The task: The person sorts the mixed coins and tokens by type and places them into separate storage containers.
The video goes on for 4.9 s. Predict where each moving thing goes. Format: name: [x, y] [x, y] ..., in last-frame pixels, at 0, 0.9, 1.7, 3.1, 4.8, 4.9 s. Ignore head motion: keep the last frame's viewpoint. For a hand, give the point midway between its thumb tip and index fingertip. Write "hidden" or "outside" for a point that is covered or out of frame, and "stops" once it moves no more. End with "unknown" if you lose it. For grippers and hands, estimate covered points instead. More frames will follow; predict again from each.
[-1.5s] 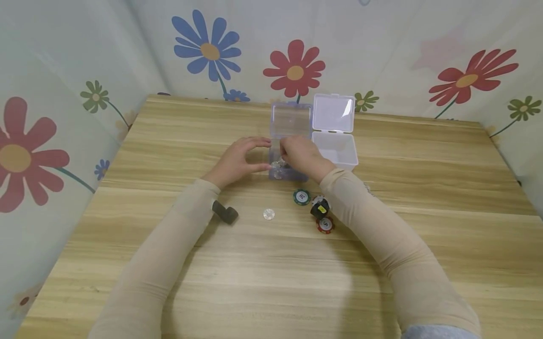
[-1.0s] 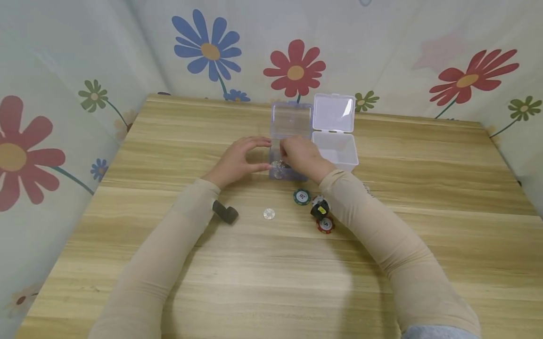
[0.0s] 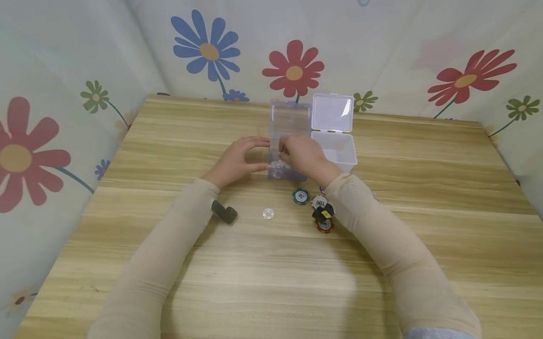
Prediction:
right hand: [276, 154] [273, 169] [265, 201] [264, 209] stops

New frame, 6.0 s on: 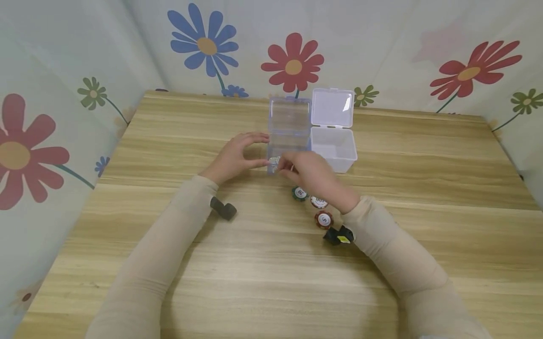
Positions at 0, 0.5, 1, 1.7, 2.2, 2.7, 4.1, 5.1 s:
silver coin: [277, 169] [281, 156] [282, 157] [285, 164] [287, 169] hidden hidden hidden
right hand: [275, 172] [279, 154] [281, 158] [284, 161] [284, 161] [282, 160] [279, 159] [331, 137]

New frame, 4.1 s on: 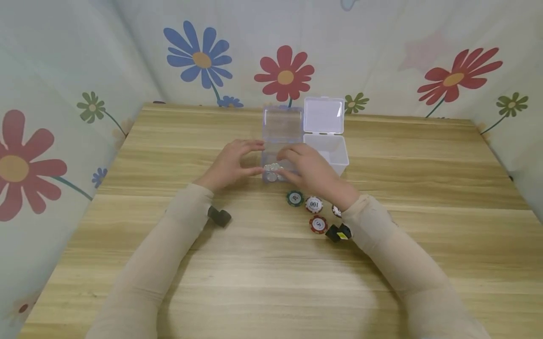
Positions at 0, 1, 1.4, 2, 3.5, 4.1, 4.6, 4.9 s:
green poker chip: [294, 199] [294, 199] [294, 199] [295, 200] [298, 201] [302, 181] [303, 164] [305, 156]
left hand: [260, 159] [293, 189] [293, 196] [290, 200] [293, 201] [296, 180] [296, 164] [299, 158]
right hand: [272, 165] [323, 143] [331, 145] [332, 150] stops

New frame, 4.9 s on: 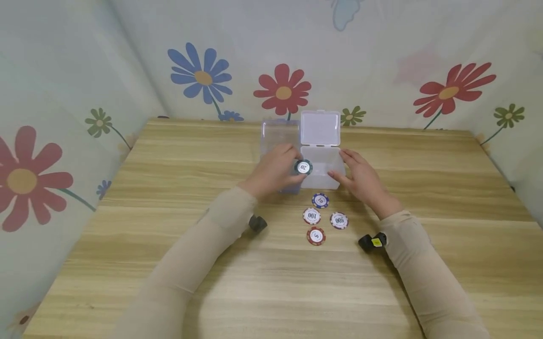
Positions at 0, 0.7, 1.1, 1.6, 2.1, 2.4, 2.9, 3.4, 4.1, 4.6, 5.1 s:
left hand: [297, 169] [304, 167] [304, 170] [303, 172] [305, 172] [306, 170] [309, 166] [315, 183] [306, 236] stops

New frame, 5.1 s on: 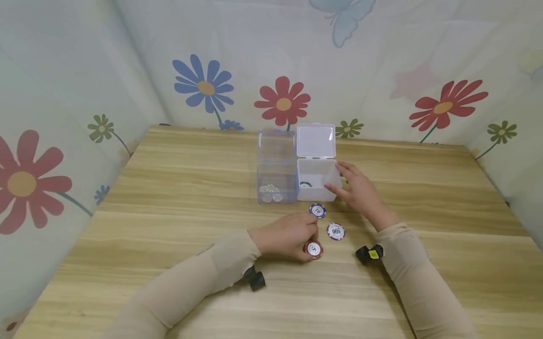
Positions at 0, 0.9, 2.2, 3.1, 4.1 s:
red poker chip: [313, 250] [312, 206] [316, 176] [317, 180] [313, 182]
left hand: [306, 247] [305, 205] [308, 179] [310, 180] [314, 174]

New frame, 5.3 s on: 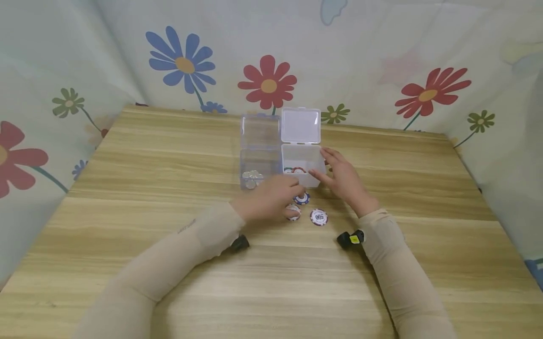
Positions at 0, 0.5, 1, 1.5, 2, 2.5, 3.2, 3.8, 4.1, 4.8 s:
white 100 poker chip: [293, 212] [292, 212] [293, 211] [293, 213] [294, 209] [297, 198] [297, 170] [300, 159] [300, 161] [301, 166]
left hand: [294, 205] [288, 211] [288, 211] [287, 212] [290, 209] [290, 199] [292, 170] [293, 161] stops

